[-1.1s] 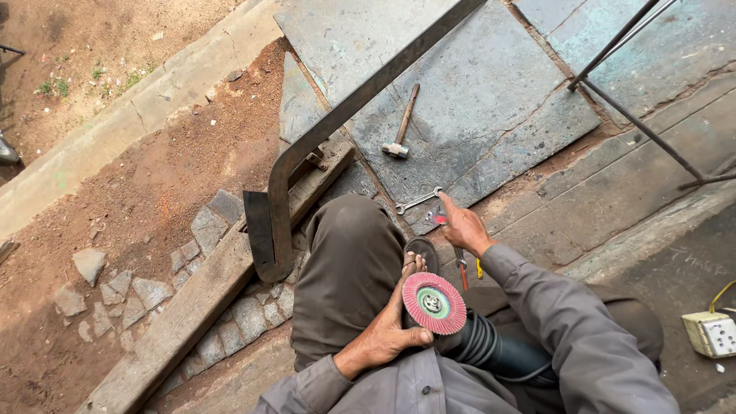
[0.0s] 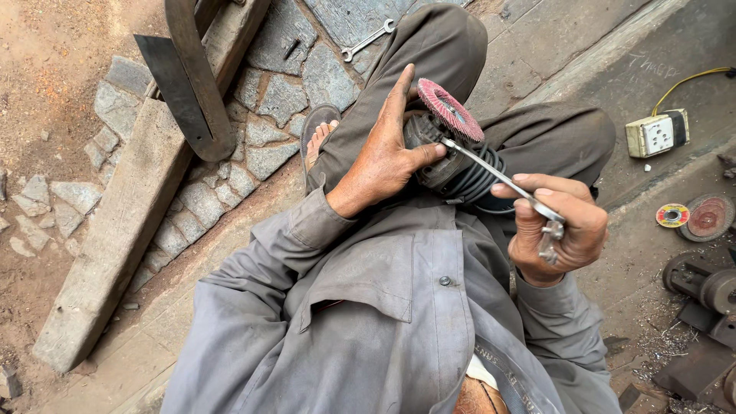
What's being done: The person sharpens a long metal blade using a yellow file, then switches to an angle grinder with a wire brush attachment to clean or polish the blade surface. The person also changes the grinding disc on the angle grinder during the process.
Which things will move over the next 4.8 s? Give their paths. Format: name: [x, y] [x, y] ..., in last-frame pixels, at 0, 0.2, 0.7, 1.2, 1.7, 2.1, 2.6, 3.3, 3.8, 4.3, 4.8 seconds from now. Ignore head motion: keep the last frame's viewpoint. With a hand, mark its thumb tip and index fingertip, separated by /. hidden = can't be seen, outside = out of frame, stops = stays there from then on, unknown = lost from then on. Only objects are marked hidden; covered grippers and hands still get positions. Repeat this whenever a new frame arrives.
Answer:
angle grinder with pink flap disc: [454, 155] [454, 157] [439, 168] [410, 152] [432, 184] stops
large silver open-end wrench: [501, 179] [494, 179] [475, 194] [405, 188] [376, 170] [331, 150] [335, 124] [354, 129] stops
red pin spanner: [550, 241] [542, 246] [531, 244] [425, 209] [434, 213] [519, 149] [548, 130] [520, 122] [475, 117] [469, 123] [475, 131]
left hand: [442, 153]/[409, 65] [439, 157]/[413, 70] [422, 182]/[382, 90] [374, 187]/[374, 117] [374, 186]/[365, 174] [345, 156]/[349, 136] [316, 120]/[345, 113] [361, 133]/[374, 133] [352, 132]/[357, 112] [346, 120]/[339, 113] [347, 132]/[349, 121]
right hand: [524, 200]/[554, 195] [517, 203]/[546, 199] [486, 205]/[513, 193] [400, 198]/[406, 184] [398, 193]/[407, 164] [494, 142]/[513, 125] [516, 116]/[533, 118] [498, 134]/[512, 94] [473, 124]/[464, 98] [473, 129]/[461, 101] [466, 144]/[463, 105]

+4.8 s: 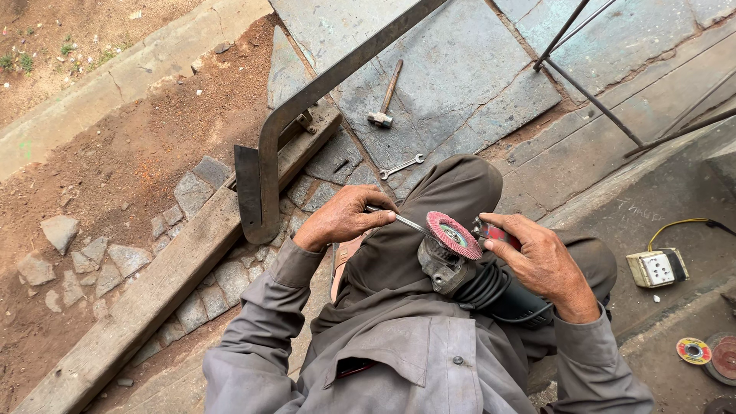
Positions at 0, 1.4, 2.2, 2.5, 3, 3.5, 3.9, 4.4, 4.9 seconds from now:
angle grinder with pink flap disc: [466, 270] [466, 270] [466, 270] [466, 270] [466, 270] [448, 261] [444, 278] [443, 280] [438, 281]
large silver open-end wrench: [398, 217] [391, 238] [389, 239] [391, 239] [391, 237] [388, 238] [385, 257] [386, 262] [383, 265]
red pin spanner: [495, 233] [503, 226] [483, 242] [472, 253] [461, 256] [454, 257] [458, 270] [463, 275] [458, 284]
left hand: [393, 219]/[394, 212] [384, 244]/[388, 233] [375, 243]/[385, 230] [378, 243]/[389, 230] [380, 240]/[392, 230] [380, 243]/[385, 232] [390, 269]/[374, 252] [388, 273]/[365, 258] [390, 276]/[364, 260]
right hand: [487, 242]/[485, 213] [494, 237]/[493, 209] [479, 252]/[478, 228] [470, 262]/[464, 238] [465, 269]/[451, 246] [464, 273]/[450, 248] [457, 278]/[459, 251] [471, 286]/[475, 267] [460, 293]/[482, 285]

